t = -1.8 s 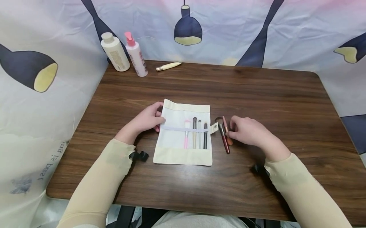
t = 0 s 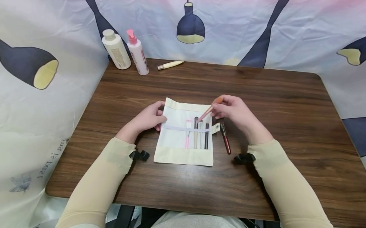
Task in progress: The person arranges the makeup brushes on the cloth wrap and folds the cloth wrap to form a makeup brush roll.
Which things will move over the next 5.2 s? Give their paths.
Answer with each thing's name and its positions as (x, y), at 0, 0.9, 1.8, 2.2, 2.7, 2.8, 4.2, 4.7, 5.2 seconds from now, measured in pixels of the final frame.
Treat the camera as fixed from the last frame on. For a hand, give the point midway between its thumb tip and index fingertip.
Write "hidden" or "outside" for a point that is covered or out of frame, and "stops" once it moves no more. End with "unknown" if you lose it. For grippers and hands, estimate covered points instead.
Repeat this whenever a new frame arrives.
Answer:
orange-bristled rose-gold makeup brush: (210, 110) (184, 113) (178, 133) stops
dark red makeup brush: (225, 137) (225, 137) (225, 137) (225, 137) hidden hidden (224, 134) (222, 123) (201, 117)
right hand: (208, 106) (181, 105) (173, 122) (175, 123) (177, 116) (179, 113) (216, 121) (213, 110) (193, 102)

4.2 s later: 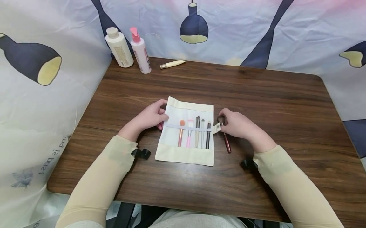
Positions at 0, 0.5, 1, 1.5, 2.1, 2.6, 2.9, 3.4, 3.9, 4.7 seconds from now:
dark red makeup brush: (225, 135) (223, 124) (203, 118) (180, 114) (176, 110) (170, 127) (169, 132) (170, 133) (170, 133) (176, 132)
right hand: (217, 121) (214, 110) (195, 102) (178, 99) (173, 98) (168, 111) (168, 116) (169, 117) (203, 108) (216, 119)

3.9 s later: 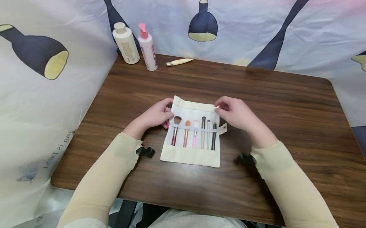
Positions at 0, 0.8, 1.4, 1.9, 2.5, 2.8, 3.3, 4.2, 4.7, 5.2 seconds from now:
cream cloth brush wrap: (192, 132) (199, 130) (208, 132) (218, 133) (217, 125) (217, 124) (216, 124) (216, 125) (215, 125) (216, 121)
orange-bristled rose-gold makeup brush: (186, 134) (193, 132) (206, 135) (218, 141) hidden hidden hidden hidden hidden hidden
dark red makeup brush: (176, 132) (182, 132) (196, 139) (216, 151) hidden hidden hidden hidden hidden hidden
left hand: (171, 109) (173, 105) (178, 121) (189, 144) (187, 126) (185, 123) (183, 121) (185, 124) (184, 131) (183, 120)
right hand: (211, 108) (223, 120) (221, 131) (225, 156) (239, 137) (239, 132) (238, 131) (233, 132) (234, 138) (235, 127)

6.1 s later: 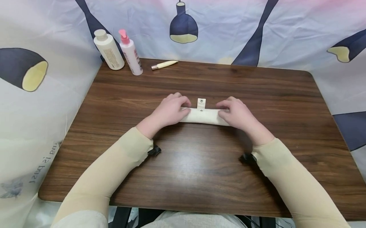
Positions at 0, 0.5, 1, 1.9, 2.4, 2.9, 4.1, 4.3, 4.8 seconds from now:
left hand: (184, 109) (191, 111) (191, 112) (193, 113) (193, 114) (193, 114) (185, 114) (176, 114) (178, 116)
right hand: (213, 109) (204, 111) (203, 108) (196, 107) (196, 109) (196, 111) (205, 110) (217, 121) (226, 119)

